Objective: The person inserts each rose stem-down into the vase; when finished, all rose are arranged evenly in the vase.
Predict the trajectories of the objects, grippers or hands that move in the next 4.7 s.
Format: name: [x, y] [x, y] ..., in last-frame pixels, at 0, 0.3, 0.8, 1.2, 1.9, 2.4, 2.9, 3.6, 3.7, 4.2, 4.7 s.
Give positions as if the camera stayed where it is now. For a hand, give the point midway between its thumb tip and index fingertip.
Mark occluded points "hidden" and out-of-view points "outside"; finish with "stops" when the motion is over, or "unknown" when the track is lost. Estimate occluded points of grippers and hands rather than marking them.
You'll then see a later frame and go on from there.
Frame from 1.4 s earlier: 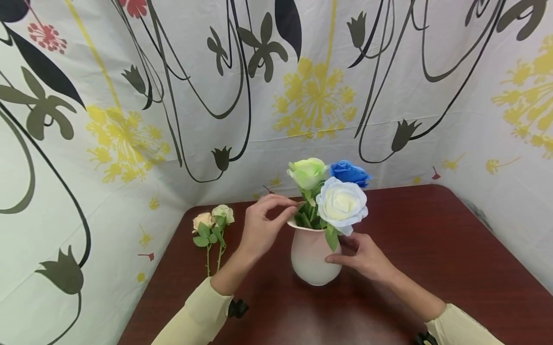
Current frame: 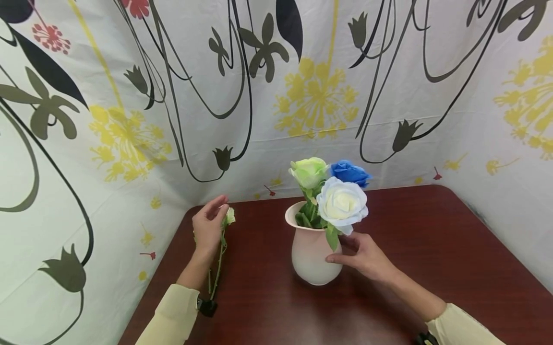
cream yellow rose: [229, 216] [229, 216] [229, 216] [229, 216] [223, 216] [224, 216] [228, 216] [234, 197] [234, 194] [238, 179] [238, 162]
left hand: [231, 201] [225, 210] [226, 224] [228, 229] [230, 235] [231, 236] [230, 234] [230, 221] [230, 219] [233, 206] [237, 193]

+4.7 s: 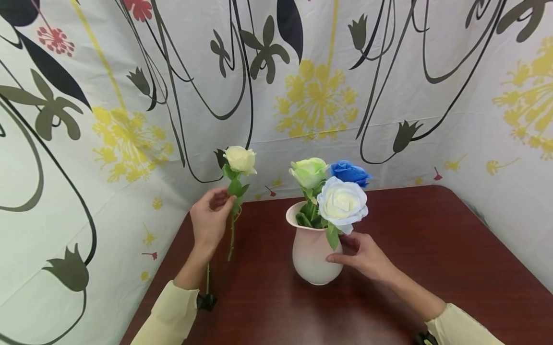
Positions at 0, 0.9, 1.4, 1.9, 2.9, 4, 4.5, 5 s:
cream yellow rose: [239, 161] [208, 133] [179, 131] [172, 136] [250, 156] [319, 181] [318, 180] [311, 179]
left hand: [238, 193] [229, 177] [217, 167] [220, 170] [272, 195] [307, 214] [305, 215] [291, 208]

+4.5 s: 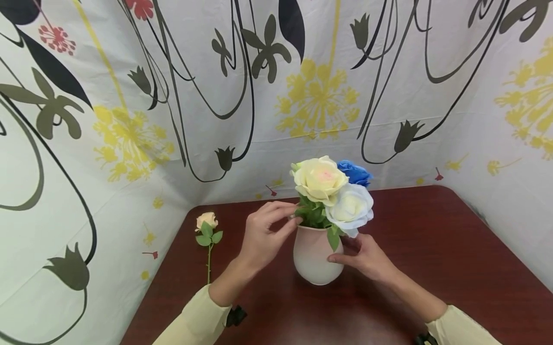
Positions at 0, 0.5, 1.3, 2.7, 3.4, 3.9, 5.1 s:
peach rose: [206, 221] [206, 221] [206, 221] [206, 221] [209, 221] [214, 220] [224, 211]
left hand: [306, 215] [293, 208] [238, 193] [206, 229] [215, 238] [216, 239] [218, 229]

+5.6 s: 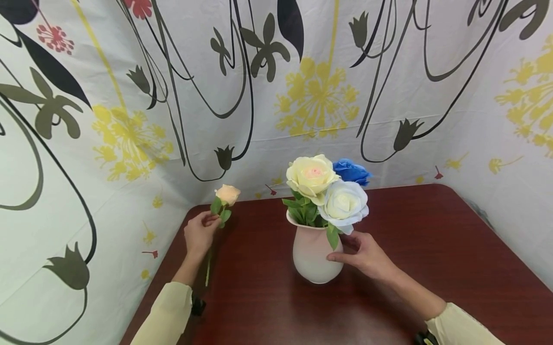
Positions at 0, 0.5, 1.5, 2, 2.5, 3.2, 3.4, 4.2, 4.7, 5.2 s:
peach rose: [227, 196] [235, 183] [224, 146] [213, 129] [205, 115] [216, 118] [245, 133] [274, 160] [284, 168] [274, 173]
left hand: [224, 216] [231, 207] [241, 182] [244, 167] [245, 153] [255, 152] [273, 166] [295, 190] [303, 200] [289, 199]

